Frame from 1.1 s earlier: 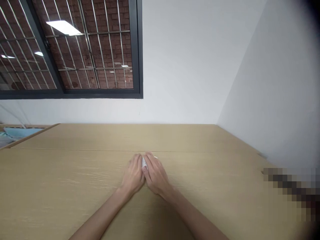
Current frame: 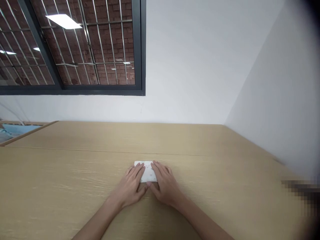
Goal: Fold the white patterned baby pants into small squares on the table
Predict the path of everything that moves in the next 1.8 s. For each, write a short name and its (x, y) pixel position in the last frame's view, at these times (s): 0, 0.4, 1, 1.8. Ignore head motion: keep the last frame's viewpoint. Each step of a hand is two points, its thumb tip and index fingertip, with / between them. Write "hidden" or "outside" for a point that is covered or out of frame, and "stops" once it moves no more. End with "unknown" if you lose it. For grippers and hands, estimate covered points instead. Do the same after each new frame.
left hand: (146, 185)/(147, 168) (137, 178)/(145, 167) (144, 180)/(141, 168) (154, 202)/(156, 185)
right hand: (151, 183)/(150, 165) (158, 176)/(152, 162) (151, 156)/(153, 152) (148, 179)/(140, 169)

